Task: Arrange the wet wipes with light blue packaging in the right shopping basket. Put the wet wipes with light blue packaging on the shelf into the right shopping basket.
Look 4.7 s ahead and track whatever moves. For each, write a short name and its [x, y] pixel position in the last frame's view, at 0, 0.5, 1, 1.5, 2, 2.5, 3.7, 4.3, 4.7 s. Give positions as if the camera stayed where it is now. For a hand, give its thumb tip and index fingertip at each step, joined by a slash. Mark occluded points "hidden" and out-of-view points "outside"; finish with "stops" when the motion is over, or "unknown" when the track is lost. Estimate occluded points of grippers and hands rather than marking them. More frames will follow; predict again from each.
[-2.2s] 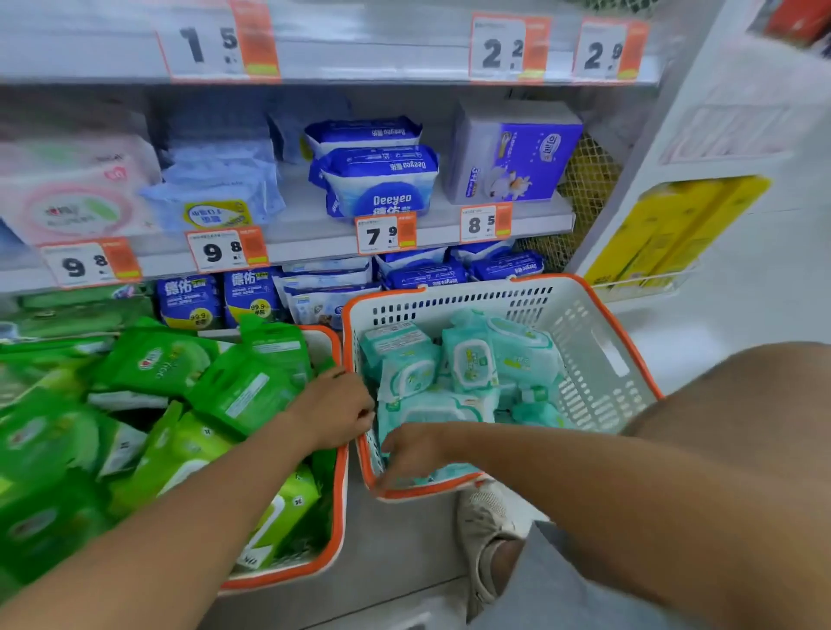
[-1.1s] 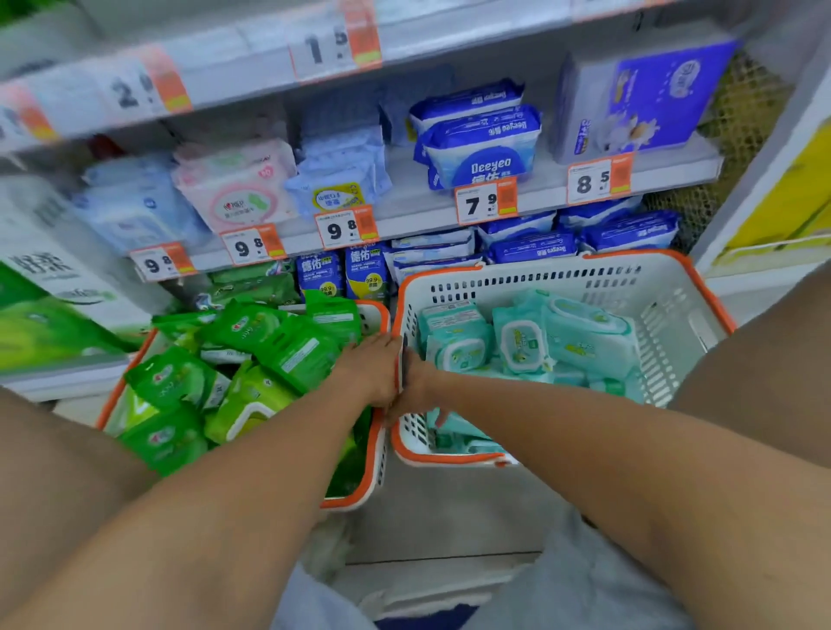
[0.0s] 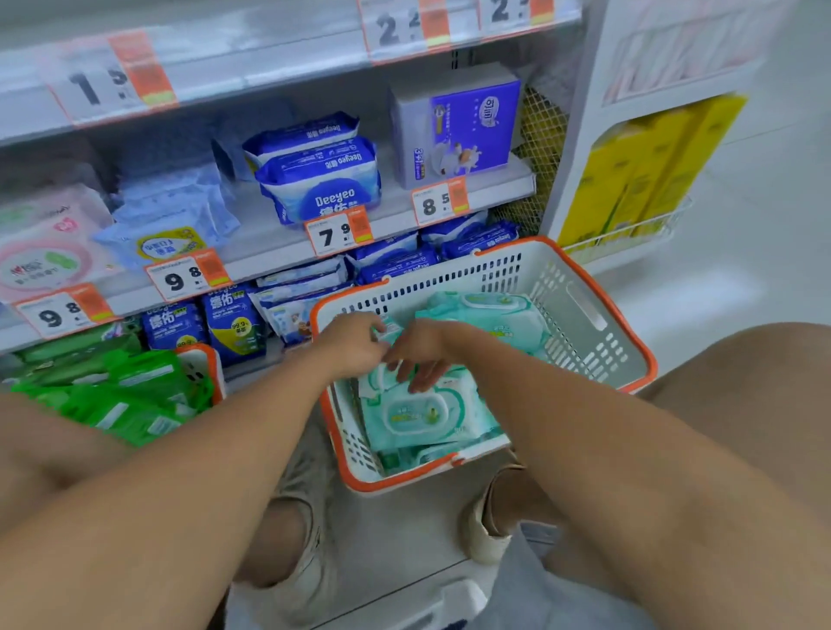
large light blue wet wipes pack: [500, 321] [494, 313] [502, 204] outside outside outside outside stops
left hand: [390, 339]/[384, 327] [465, 286]/[441, 298] [463, 211]/[462, 218] outside outside outside outside [373, 385]/[360, 353] [383, 378]/[358, 327]
right hand: [387, 354]/[401, 364] [503, 300]/[513, 323] [540, 211]/[549, 184] outside outside outside outside [444, 357]/[468, 348] [416, 417]/[444, 381]

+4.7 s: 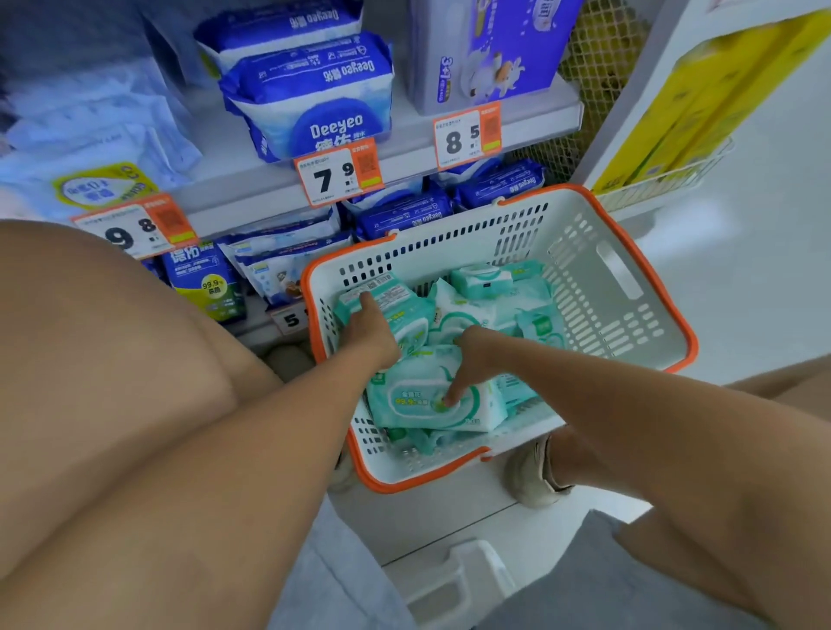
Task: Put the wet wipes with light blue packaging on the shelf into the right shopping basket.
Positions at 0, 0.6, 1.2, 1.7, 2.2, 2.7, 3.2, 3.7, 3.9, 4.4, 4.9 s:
large light blue wet wipes pack: [431, 392] [629, 137] outside outside outside outside stops
large light blue wet wipes pack: [457, 316] [457, 316] [457, 316] [457, 316] [457, 316] [457, 316] [457, 316] [457, 337] [465, 339] stops
large light blue wet wipes pack: [517, 305] [517, 305] [517, 305] [517, 305] [517, 305] [517, 305] [517, 305] [517, 305] [501, 306] [514, 316] [537, 303]
left hand: [394, 353]/[362, 291] [546, 123]/[542, 141] outside outside outside outside [432, 324]/[416, 288] [458, 335]/[444, 271] [455, 350]/[452, 292] [447, 356]/[446, 300] [448, 358]/[450, 318]
right hand: [437, 402]/[460, 353] [681, 171]/[638, 146] outside outside outside outside [490, 307]/[528, 280] [520, 315]/[522, 274] [521, 333]/[519, 285] [553, 344]/[549, 304] [480, 371]/[477, 333]

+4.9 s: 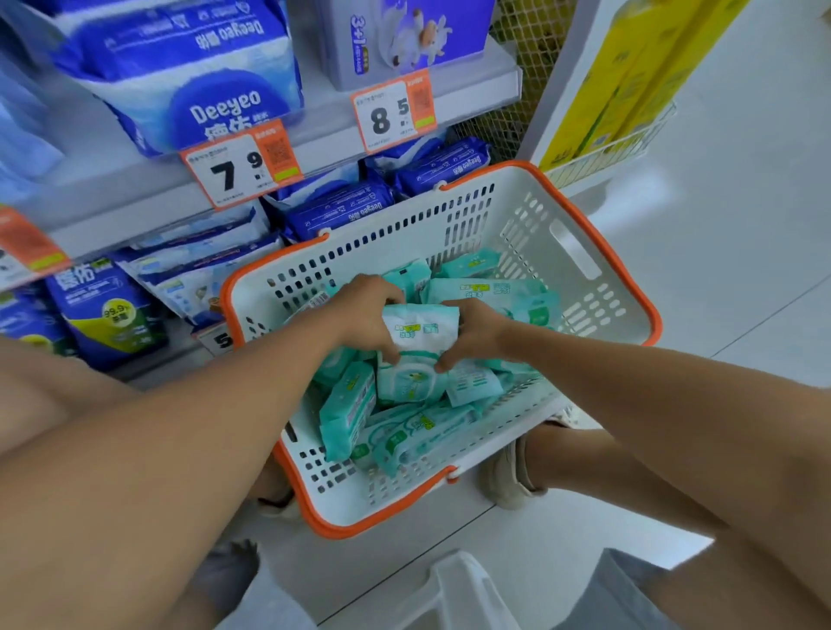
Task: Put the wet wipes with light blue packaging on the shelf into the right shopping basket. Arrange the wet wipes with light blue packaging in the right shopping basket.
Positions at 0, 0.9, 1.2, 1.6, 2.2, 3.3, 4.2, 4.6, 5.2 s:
large light blue wet wipes pack: [418, 351] hidden outside outside hidden hidden hidden hidden hidden
large light blue wet wipes pack: [496, 299] [496, 299] [496, 299] [496, 299] [496, 299] [435, 238] outside outside outside
left hand: [402, 366]/[401, 321] outside outside outside outside [433, 252]/[424, 161] unknown
right hand: [440, 376]/[433, 332] outside outside outside outside [448, 271]/[440, 203] unknown

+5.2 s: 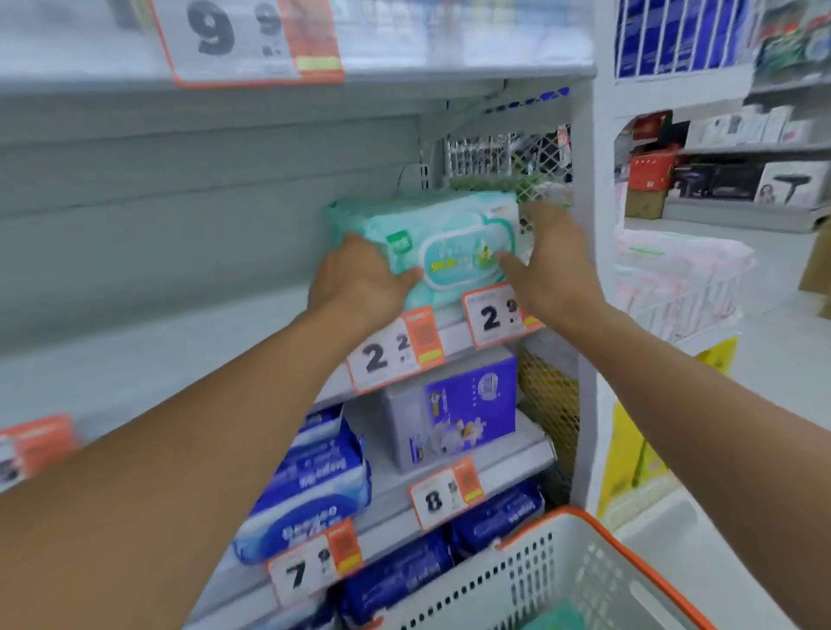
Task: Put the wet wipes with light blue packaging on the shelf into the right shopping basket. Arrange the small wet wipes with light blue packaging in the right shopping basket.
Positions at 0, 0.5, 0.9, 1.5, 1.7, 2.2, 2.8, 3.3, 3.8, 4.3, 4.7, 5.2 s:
large light blue wet wipes pack: [444, 251] hidden hidden hidden hidden hidden hidden hidden hidden hidden hidden [455, 234]
small light blue wet wipes pack: outside outside outside outside outside outside outside outside outside outside outside [374, 571]
left hand: [416, 265]/[372, 253] outside outside outside outside [414, 629]/outside outside outside outside outside outside [406, 617]/[367, 558]
right hand: [502, 247]/[516, 218] outside outside outside outside outside outside outside outside outside outside [477, 587]/[450, 566]

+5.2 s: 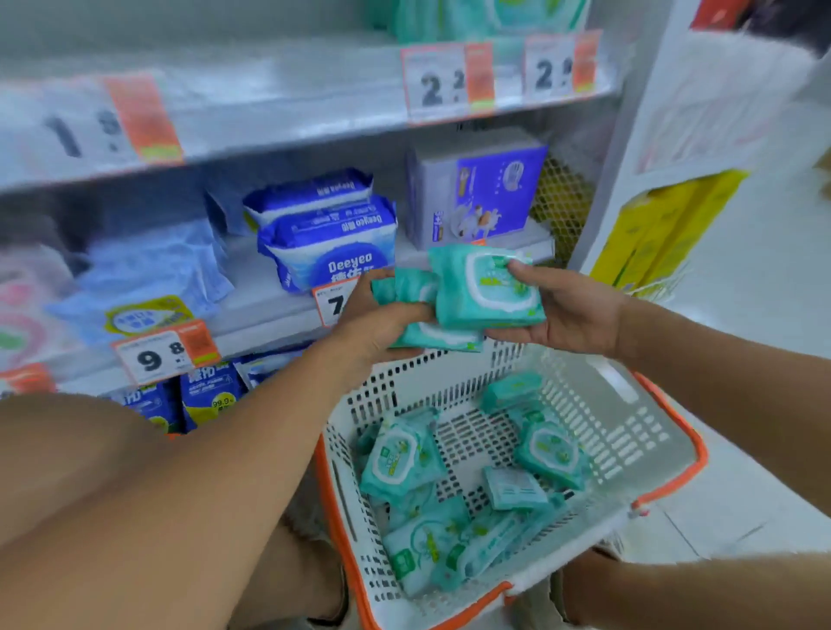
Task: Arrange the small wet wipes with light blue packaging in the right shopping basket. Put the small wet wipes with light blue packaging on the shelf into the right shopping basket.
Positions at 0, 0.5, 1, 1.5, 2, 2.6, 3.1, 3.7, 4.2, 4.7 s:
small light blue wet wipes pack: [435, 335] [283, 74] outside [286, 12] outside stops
small light blue wet wipes pack: [409, 291] [328, 86] outside [310, 33] [306, 8] stops
small light blue wet wipes pack: [487, 286] outside outside [333, 6] [328, 1] [338, 4] [344, 10] stops
small light blue wet wipes pack: [552, 451] [552, 451] [552, 451] [552, 451] [552, 451] [552, 451] [552, 451] [531, 448] [375, 401] [378, 386]
small light blue wet wipes pack: [400, 457] [400, 457] [400, 457] [400, 457] [400, 457] [400, 457] [400, 457] [400, 457] [400, 457] [422, 444]
left hand: [438, 310]/[407, 277] [392, 60]/[306, 42] outside [299, 54]/[261, 20] [276, 67]/[261, 55] [280, 65]/[263, 54] [406, 122]/[396, 142] [415, 421]/[395, 410] [390, 401]/[372, 384] [391, 376]/[377, 363]
right hand: [510, 266]/[475, 280] [429, 15]/[409, 30] outside [335, 71]/outside [342, 46]/outside [355, 5]/outside [467, 202]/[470, 215] [524, 482]/[550, 454] [398, 418]/[410, 408] [432, 451]/[435, 444]

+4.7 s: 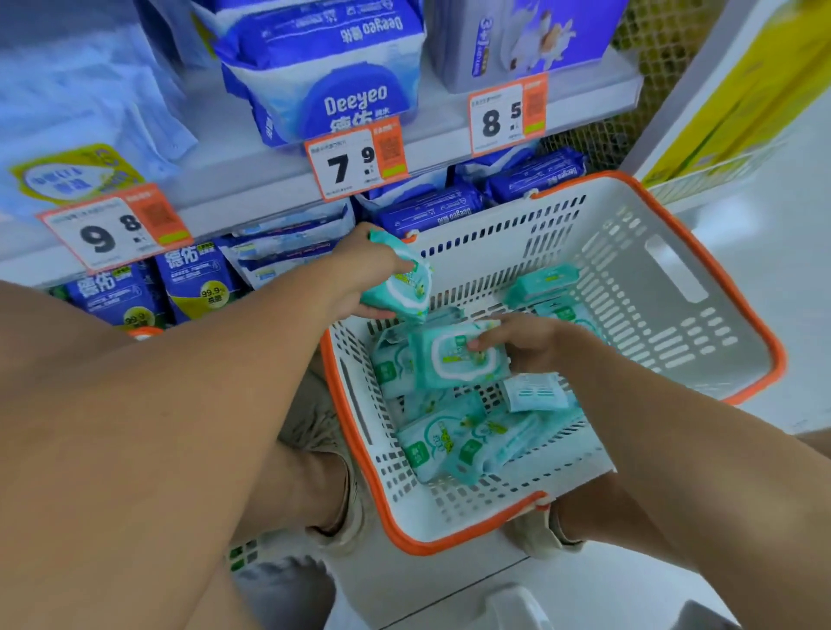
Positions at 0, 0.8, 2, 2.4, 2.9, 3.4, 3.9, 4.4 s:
small light blue wet wipes pack: [399, 278] [417, 298] [419, 264] [615, 6] hidden hidden hidden hidden
small light blue wet wipes pack: [458, 353] [454, 282] [453, 258] [577, 14] outside hidden outside outside
small light blue wet wipes pack: [541, 284] [541, 284] [519, 255] outside outside outside outside outside
left hand: [411, 266]/[394, 249] [466, 284]/[415, 256] [475, 256]/[417, 233] outside/[540, 21] outside unknown
right hand: [459, 354]/[458, 342] [476, 374]/[480, 378] [522, 264]/[531, 248] outside unknown

